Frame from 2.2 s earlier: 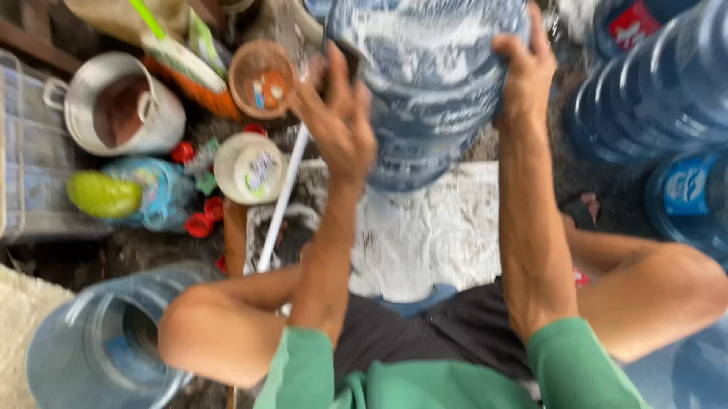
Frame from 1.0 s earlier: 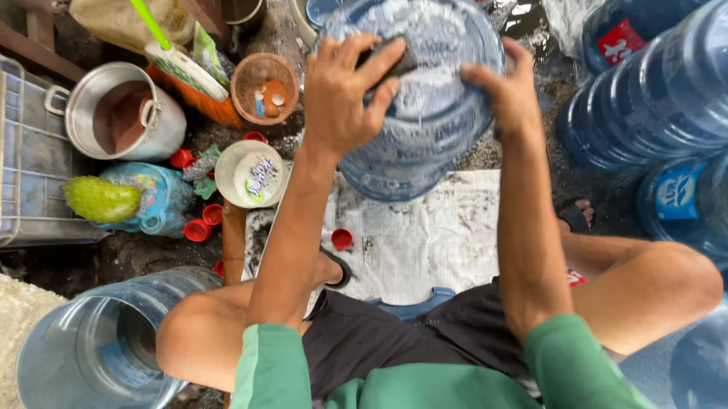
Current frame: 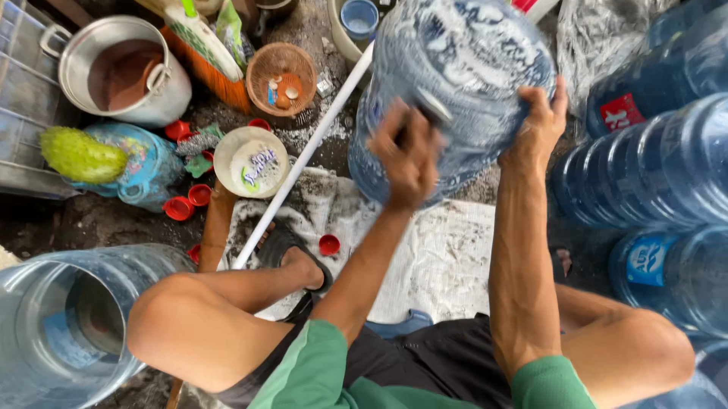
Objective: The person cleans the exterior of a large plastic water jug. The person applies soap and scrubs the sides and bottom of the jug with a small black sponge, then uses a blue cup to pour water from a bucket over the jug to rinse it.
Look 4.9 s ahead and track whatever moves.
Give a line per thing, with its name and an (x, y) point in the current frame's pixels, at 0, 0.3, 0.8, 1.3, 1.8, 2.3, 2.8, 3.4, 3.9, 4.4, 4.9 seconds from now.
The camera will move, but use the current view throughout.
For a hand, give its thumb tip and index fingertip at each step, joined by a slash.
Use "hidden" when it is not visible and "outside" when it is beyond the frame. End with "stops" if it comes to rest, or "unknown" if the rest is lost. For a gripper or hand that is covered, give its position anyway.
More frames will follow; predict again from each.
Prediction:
large blue water jug with red cap: (453, 97) (455, 99) (461, 105) (460, 110) (461, 116) (464, 123) (467, 121) (459, 142) (472, 135) (451, 143) (475, 134)
small black scrubbing sponge: (423, 116) (441, 139) (423, 144) (410, 138) (386, 101) (390, 97) (404, 53) (410, 43) (412, 76) (433, 30) (414, 52)
left hand: (430, 122)/(429, 114) (437, 146)/(423, 121) (427, 150)/(406, 123) (425, 147)/(405, 126) (391, 129)/(382, 101) (397, 121)/(384, 83) (410, 75)/(401, 38) (412, 48)/(411, 17) (418, 100)/(411, 62) (431, 39)/(439, 11) (410, 70)/(404, 39)
right hand: (522, 90)/(561, 75) (536, 100)/(562, 77) (555, 111)/(571, 83) (558, 112)/(574, 91) (558, 128)/(567, 88) (549, 105)/(537, 104) (550, 122)/(546, 92) (544, 110)/(543, 80) (552, 148)/(560, 121) (535, 130)/(542, 89) (568, 122)/(577, 91)

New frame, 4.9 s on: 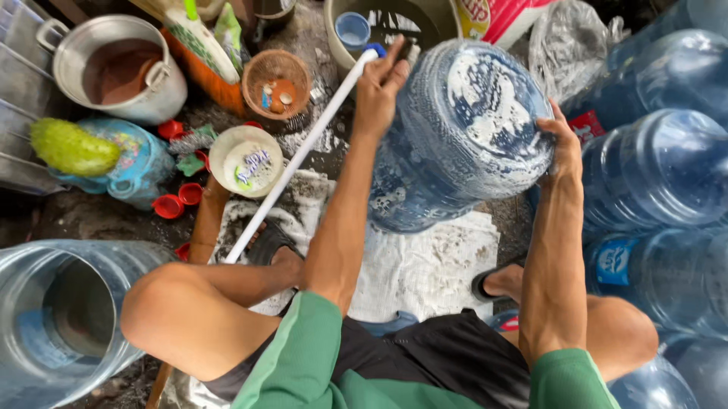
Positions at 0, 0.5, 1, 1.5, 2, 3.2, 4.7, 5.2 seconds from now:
large blue water jug with red cap: (458, 134) (451, 122) (448, 118) (444, 117) (454, 137) (448, 134) (451, 129) (462, 167)
small black scrubbing sponge: (406, 55) (380, 76) (368, 78) (374, 84) hidden (390, 151) (375, 108) hidden
left hand: (402, 70)/(397, 43) (385, 84)/(369, 73) (384, 86)/(363, 80) (392, 92)/(366, 83) (387, 81)/(388, 62) (406, 169)/(384, 142) (387, 120)/(369, 99) (346, 170)/(340, 162)
right hand: (540, 122)/(546, 97) (532, 115)/(544, 95) (522, 108)/(541, 90) (515, 107)/(543, 87) (535, 137)/(543, 97) (530, 125)/(529, 119) (534, 114)/(555, 106) (563, 168)/(554, 159)

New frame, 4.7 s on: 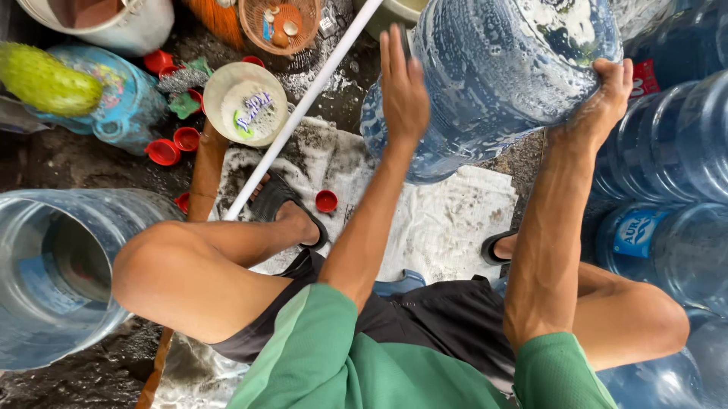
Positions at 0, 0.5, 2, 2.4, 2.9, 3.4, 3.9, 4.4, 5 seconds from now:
large blue water jug with red cap: (489, 77) (495, 124) (455, 143) (472, 138) (457, 135) (464, 140) (461, 150) (461, 140) (459, 135)
small black scrubbing sponge: (402, 45) hidden (412, 125) (421, 151) (431, 179) (427, 163) (423, 146) (418, 127) (411, 150)
left hand: (415, 62)/(395, 32) (360, 119)/(353, 109) (416, 147)/(414, 117) (478, 89)/(473, 86) (436, 190)/(448, 173) (462, 136)/(474, 111) (446, 89)/(438, 93) (420, 150)/(425, 123) (406, 176)/(421, 158)
right hand: (601, 64)/(625, 53) (619, 135)/(608, 122) (506, 148)/(529, 142) (481, 142)/(491, 123) (486, 125)/(489, 111) (483, 144)/(489, 126) (464, 160)/(487, 140) (463, 146)/(488, 125) (469, 134)/(490, 118)

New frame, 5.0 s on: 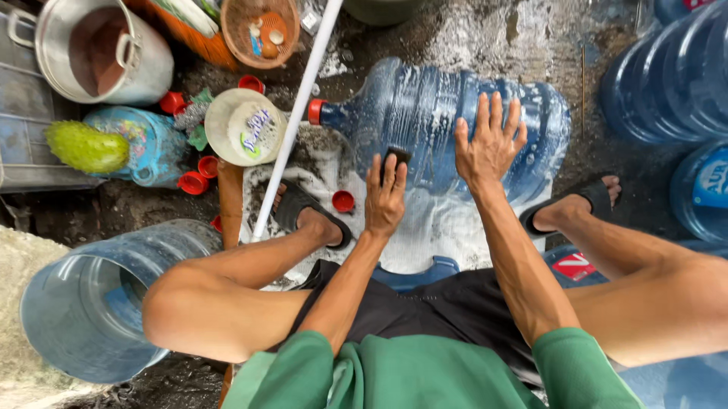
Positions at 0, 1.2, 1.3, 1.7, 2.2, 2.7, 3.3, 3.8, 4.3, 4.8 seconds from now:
large blue water jug with red cap: (449, 131) (450, 130) (451, 124) (443, 135) (450, 129) (458, 141) (463, 114) (486, 112) (494, 102) (494, 105)
small black scrubbing sponge: (396, 160) (477, 174) (480, 170) (528, 80) (445, 142) (338, 138) (420, 61) (426, 64) (411, 84) (406, 92)
left hand: (397, 186)/(406, 168) (485, 193)/(491, 164) (489, 197)/(490, 171) (548, 106)/(547, 81) (436, 158)/(441, 138) (315, 116)/(332, 117) (446, 82)/(460, 82) (448, 86)/(414, 51) (422, 91)/(421, 62) (421, 118)/(405, 93)
right hand: (460, 127)/(482, 103) (536, 114)/(564, 97) (537, 112)/(585, 107) (575, 132)/(568, 124) (543, 106)/(572, 105) (562, 149)/(566, 152) (518, 137)/(501, 130) (467, 106)/(495, 47) (486, 49)/(517, 54) (509, 46)/(540, 47)

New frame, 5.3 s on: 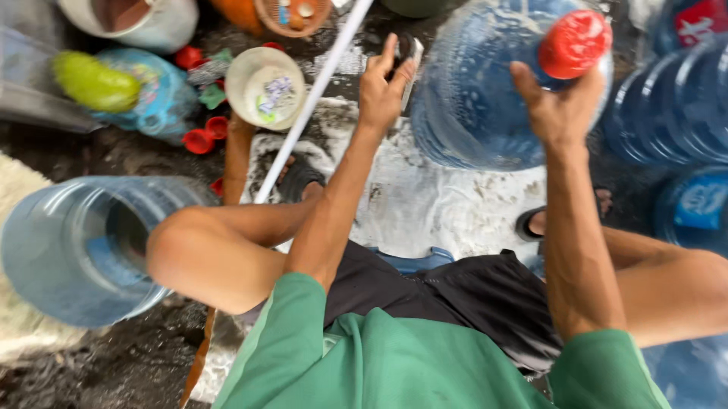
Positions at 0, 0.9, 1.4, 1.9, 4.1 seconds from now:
large blue water jug with red cap: (506, 82) (551, 32) (565, 2) outside (564, 46)
small black scrubbing sponge: (405, 62) (273, 77) stops
left hand: (407, 62)/(388, 37) outside outside outside unknown
right hand: (519, 59)/(550, 66) (557, 19)/(577, 29) (551, 21)/outside (557, 9)/outside (563, 13)/outside

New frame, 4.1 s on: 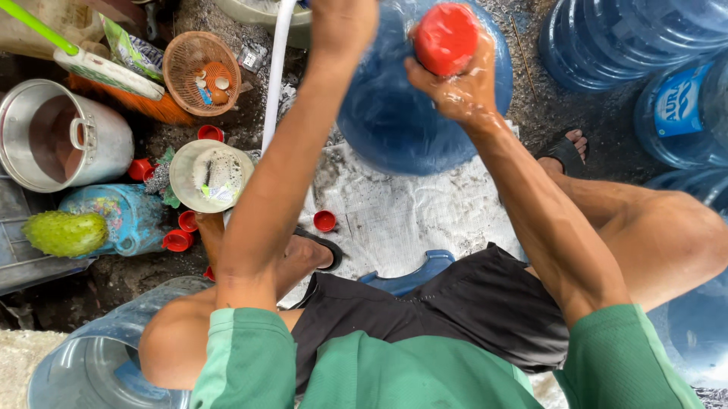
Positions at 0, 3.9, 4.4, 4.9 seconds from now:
large blue water jug with red cap: (423, 89) (423, 113) (408, 126) (458, 142)
right hand: (407, 63)/(421, 31) (506, 16)/outside outside (545, 14)/(548, 5)

